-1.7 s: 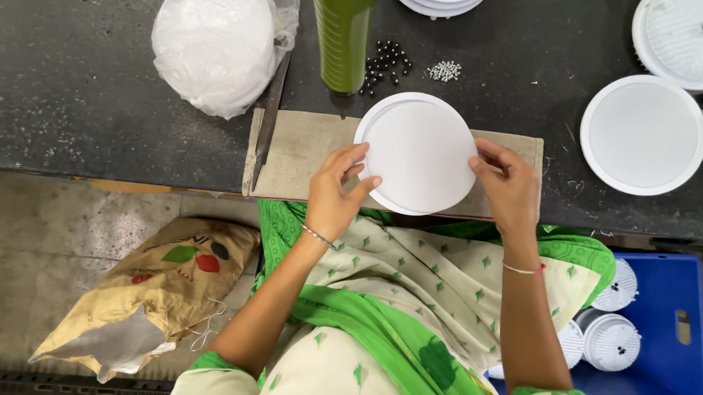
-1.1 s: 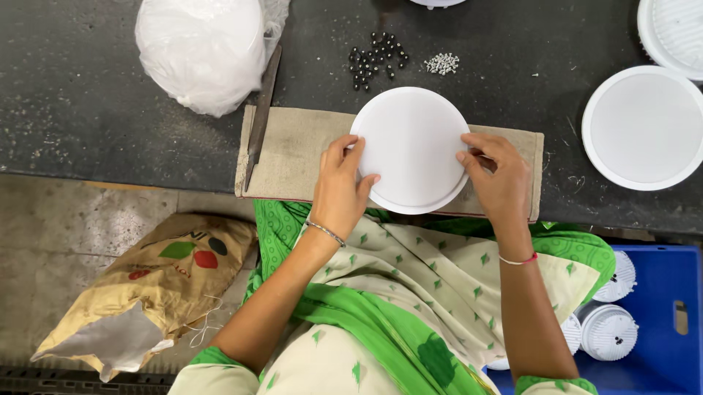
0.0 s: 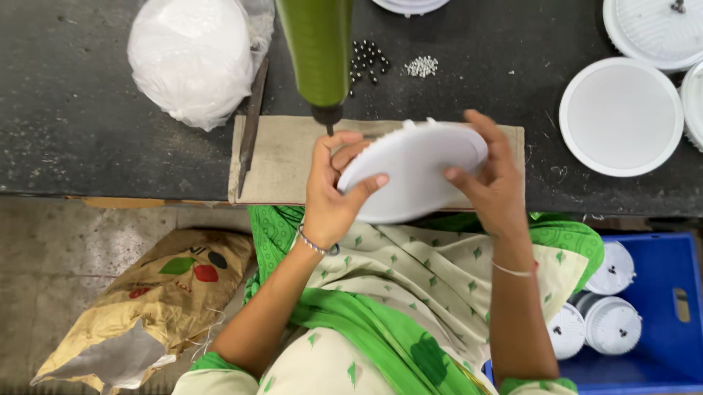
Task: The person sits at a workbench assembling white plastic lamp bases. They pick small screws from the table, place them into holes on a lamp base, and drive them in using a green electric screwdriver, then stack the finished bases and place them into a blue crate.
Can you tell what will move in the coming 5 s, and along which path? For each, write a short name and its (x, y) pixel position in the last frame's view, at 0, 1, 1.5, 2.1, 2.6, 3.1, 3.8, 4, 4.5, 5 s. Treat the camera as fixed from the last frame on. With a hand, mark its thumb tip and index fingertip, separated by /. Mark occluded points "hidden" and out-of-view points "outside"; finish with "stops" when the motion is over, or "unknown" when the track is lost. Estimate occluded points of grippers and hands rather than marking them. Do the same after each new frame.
white round plastic lamp base: (413, 171) (394, 203) (394, 203) (394, 203) (394, 204) (393, 204) (395, 183) (385, 162) (386, 158) (408, 182)
left hand: (381, 180)/(356, 144) (373, 226)/(394, 210) (367, 224)/(391, 210) (386, 227)/(390, 209) (386, 229)/(391, 210) (373, 227)/(389, 211) (379, 198)/(385, 175) (370, 170)/(368, 149) (377, 169)/(377, 148) (394, 194)/(418, 178)
right hand: (449, 172)/(471, 130) (426, 207)/(431, 193) (427, 208)/(429, 192) (424, 210)/(427, 193) (425, 210)/(427, 194) (426, 209)/(428, 195) (400, 201)/(465, 145) (380, 191)/(459, 140) (439, 164)/(440, 156) (442, 78)/(443, 71)

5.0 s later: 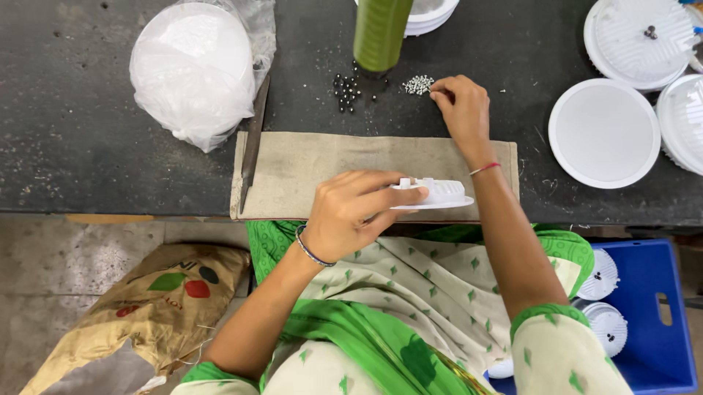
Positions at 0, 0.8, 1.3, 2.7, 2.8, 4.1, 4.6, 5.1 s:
white round plastic lamp base: (409, 195) (405, 192) (404, 205) (411, 181) (411, 178) (415, 179) (417, 183) (405, 184)
green electric screwdriver: (381, 35) (381, 35) (381, 35) (381, 35) outside (612, 112) (607, 111) (526, 24)
small silver screw: hidden (438, 80) (437, 216) hidden hidden (433, 179) hidden hidden
left hand: (395, 208)/(419, 192) (399, 205)/(415, 186) (413, 224)/(419, 178) (410, 194)/(408, 165) (413, 192)/(409, 165) (421, 192)/(427, 160) (431, 194)/(419, 130) (402, 198)/(404, 166)
right hand: (434, 93)/(435, 87) (436, 81)/(438, 77) (449, 215)/(439, 209) (391, 49)/outside (350, 13)/outside (565, 85)/(555, 122) (560, 97)/(557, 125) (480, 32)/(492, 28)

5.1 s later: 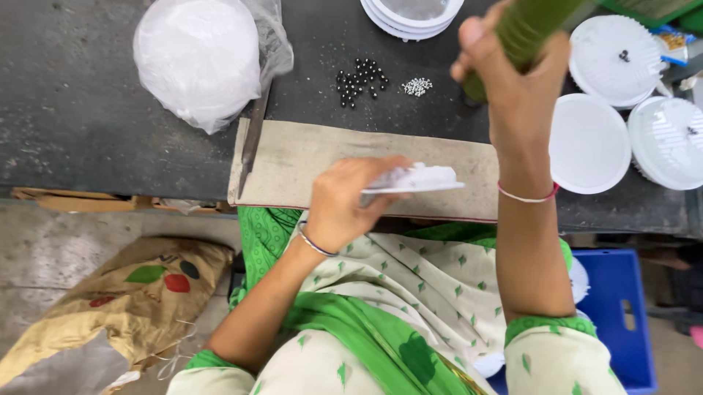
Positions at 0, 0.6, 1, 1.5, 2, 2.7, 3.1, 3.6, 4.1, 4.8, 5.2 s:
white round plastic lamp base: (401, 179) (378, 148) (379, 182) (377, 195) (389, 195) (395, 191) (397, 191) (398, 197) (402, 195) (395, 170) (397, 171)
green electric screwdriver: (527, 27) (317, 5) stops
small silver screw: hidden hidden hidden hidden hidden (428, 85) (435, 199) (438, 215) (442, 211) (452, 177) (449, 176)
left hand: (397, 193)/(401, 161) (332, 161)/(313, 133) (375, 201)/(386, 176) (366, 214)/(383, 199) (379, 217)/(404, 204) (386, 208)/(407, 193) (399, 210)/(408, 172) (413, 217)/(430, 181) (418, 215)/(439, 175) (394, 180)/(391, 154) (396, 182)/(392, 154)
right hand: (481, 36)/(490, 36) (397, 176)/(406, 154) (411, 189)/(404, 166) (405, 217)/(407, 178) (436, 102)/(440, 93) (431, 85)/(432, 81) (452, 194)/(446, 184) (454, 213)/(445, 204) (452, 209)/(447, 197) (468, 176)/(469, 168) (454, 179)/(454, 173)

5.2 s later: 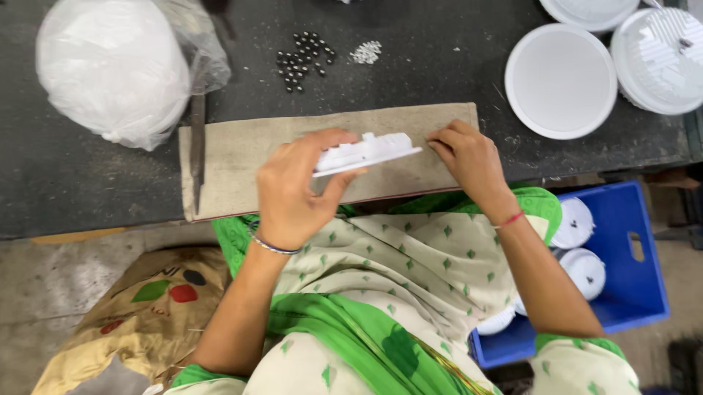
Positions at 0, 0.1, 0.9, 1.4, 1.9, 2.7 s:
white round plastic lamp base: (358, 155) (359, 158) (363, 178) (366, 173) (362, 169) (362, 162)
small silver screw: (428, 142) (431, 139) (380, 185) (382, 180) (379, 175) (376, 168)
left hand: (361, 166)/(348, 137) (361, 168)/(350, 137) (359, 194)/(358, 152) (363, 188)/(362, 143) (367, 183)/(357, 136) (371, 177)/(356, 125)
right hand: (434, 143)/(433, 138) (435, 138)/(435, 132) (393, 190)/(383, 179) (395, 185)/(386, 174) (391, 176)/(379, 167) (396, 168)/(379, 159)

